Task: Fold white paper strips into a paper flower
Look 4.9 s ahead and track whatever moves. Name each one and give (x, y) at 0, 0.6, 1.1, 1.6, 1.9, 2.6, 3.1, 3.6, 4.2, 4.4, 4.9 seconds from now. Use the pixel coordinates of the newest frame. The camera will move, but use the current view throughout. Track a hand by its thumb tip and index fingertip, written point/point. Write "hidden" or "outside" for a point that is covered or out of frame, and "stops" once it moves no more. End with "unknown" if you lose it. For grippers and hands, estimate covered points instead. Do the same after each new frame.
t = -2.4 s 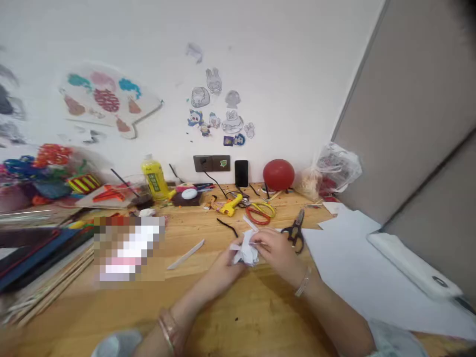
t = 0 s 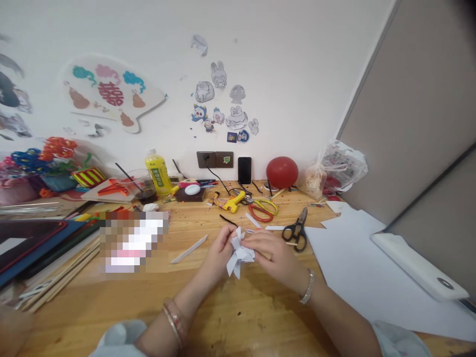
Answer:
white paper flower: (241, 253) (239, 252) (232, 246) (241, 254) (240, 254) (241, 254) (246, 258) (250, 254) (248, 260) (247, 255) (250, 262)
left hand: (242, 234)/(240, 239) (238, 232)/(237, 238) (228, 228)/(230, 232) (235, 242)/(244, 244) (235, 242)/(242, 244) (237, 234)/(239, 240) (247, 245)/(247, 245) (250, 245)/(250, 250) (251, 250)/(251, 255) (250, 244)/(249, 248) (251, 250)/(247, 249)
right hand: (251, 250)/(238, 247) (252, 251)/(240, 250) (257, 244)/(248, 242) (248, 250)/(245, 249) (251, 251)/(243, 248) (244, 245)/(240, 246) (251, 241)/(248, 243) (253, 242)/(249, 237) (249, 245)/(242, 241) (253, 237)/(251, 243) (250, 249)/(249, 248)

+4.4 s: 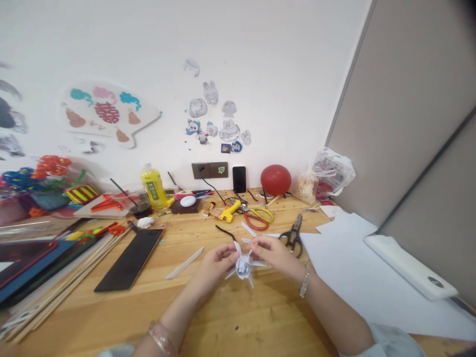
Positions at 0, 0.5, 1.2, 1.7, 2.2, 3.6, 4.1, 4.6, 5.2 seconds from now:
white paper flower: (243, 266) (247, 273) (248, 271) (248, 272) (248, 271) (251, 272) (250, 278) stops
left hand: (245, 255)/(245, 258) (248, 260)/(244, 260) (245, 259)/(243, 257) (243, 258)/(242, 258) (243, 258)/(241, 257) (246, 262)/(248, 262) (247, 264)/(247, 265) (246, 268)/(247, 265) (248, 267)/(244, 268)
right hand: (249, 247)/(247, 254) (246, 260)/(245, 259) (247, 259)/(246, 254) (247, 260)/(247, 255) (248, 259)/(246, 254) (248, 259)/(249, 258) (247, 265)/(250, 258) stops

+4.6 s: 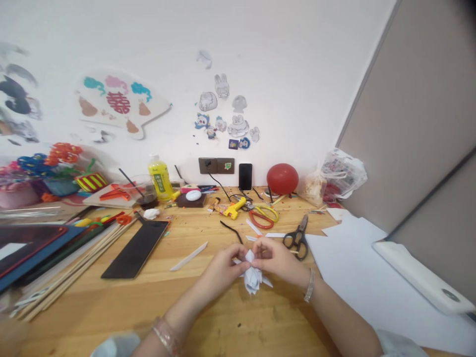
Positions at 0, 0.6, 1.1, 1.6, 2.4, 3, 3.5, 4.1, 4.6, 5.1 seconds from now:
white paper flower: (253, 277) (254, 278) (252, 284) (253, 277) (252, 274) (249, 273) (246, 267) (247, 270) (243, 262) (245, 257)
left hand: (250, 265)/(251, 263) (252, 265)/(248, 265) (255, 267)/(249, 266) (252, 265)/(251, 267) (250, 260)/(251, 266) (249, 254)/(248, 261) (249, 251)/(244, 253) (250, 256)/(249, 260) (246, 245)/(242, 251) (239, 261)/(250, 257)
right hand: (250, 264)/(255, 256) (250, 265)/(255, 258) (249, 271)/(252, 263) (250, 264)/(251, 256) (251, 259)/(251, 258) (249, 257)/(251, 256) (253, 255)/(247, 261) (253, 255)/(247, 259) (252, 254)/(245, 259) (249, 253)/(248, 247)

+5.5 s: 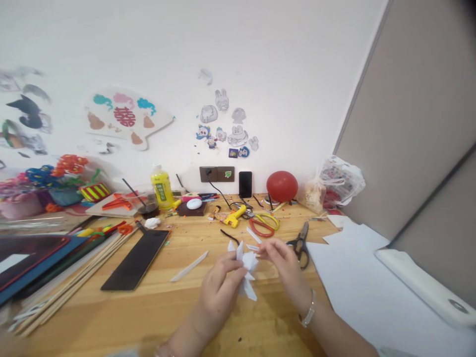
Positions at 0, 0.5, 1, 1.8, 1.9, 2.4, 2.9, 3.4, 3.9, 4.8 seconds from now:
white paper flower: (248, 266) (248, 268) (245, 266) (246, 266) (244, 264) (243, 264) (241, 266) (244, 257) (251, 254) (252, 274)
left hand: (237, 274)/(248, 272) (238, 274)/(249, 271) (234, 270)/(242, 266) (234, 265)/(237, 264) (232, 255)/(233, 257) (223, 246)/(241, 250) (236, 249)/(241, 246) (228, 243)/(243, 245) (246, 260)/(249, 251) (243, 255)/(242, 258)
right hand: (260, 248)/(259, 254) (252, 261)/(257, 265) (248, 269)/(255, 266) (257, 255)/(257, 255) (260, 251)/(256, 252) (246, 271)/(243, 256) (251, 263)/(248, 247) (258, 247)/(259, 254) (270, 234)/(266, 242) (253, 260)/(252, 261)

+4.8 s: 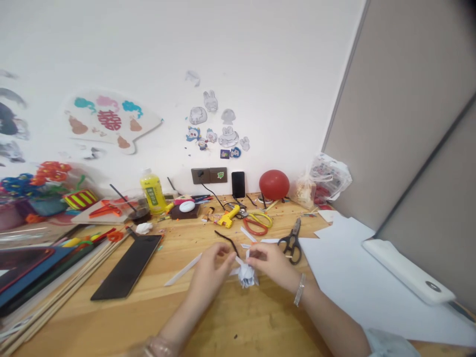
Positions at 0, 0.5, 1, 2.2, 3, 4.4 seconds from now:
left hand: (237, 255)/(236, 258) (245, 262)/(247, 255) (245, 265)/(247, 256) (244, 262)/(243, 262) (242, 266)/(245, 270) (241, 265)/(249, 268)

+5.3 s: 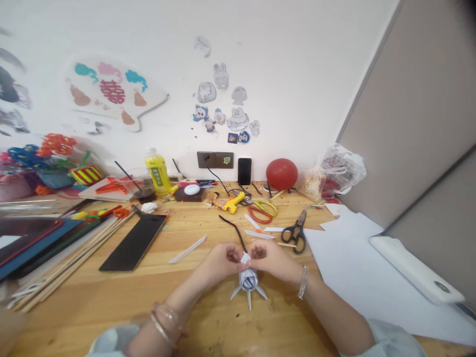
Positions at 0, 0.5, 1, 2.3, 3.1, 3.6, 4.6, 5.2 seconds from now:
white paper flower: (248, 278) (249, 276) (248, 275) (244, 260) stops
left hand: (250, 267)/(245, 264) (250, 263)/(246, 270) (250, 259)/(245, 268) (241, 239)/(239, 250) (243, 241)/(241, 251) (244, 240)/(242, 249) stops

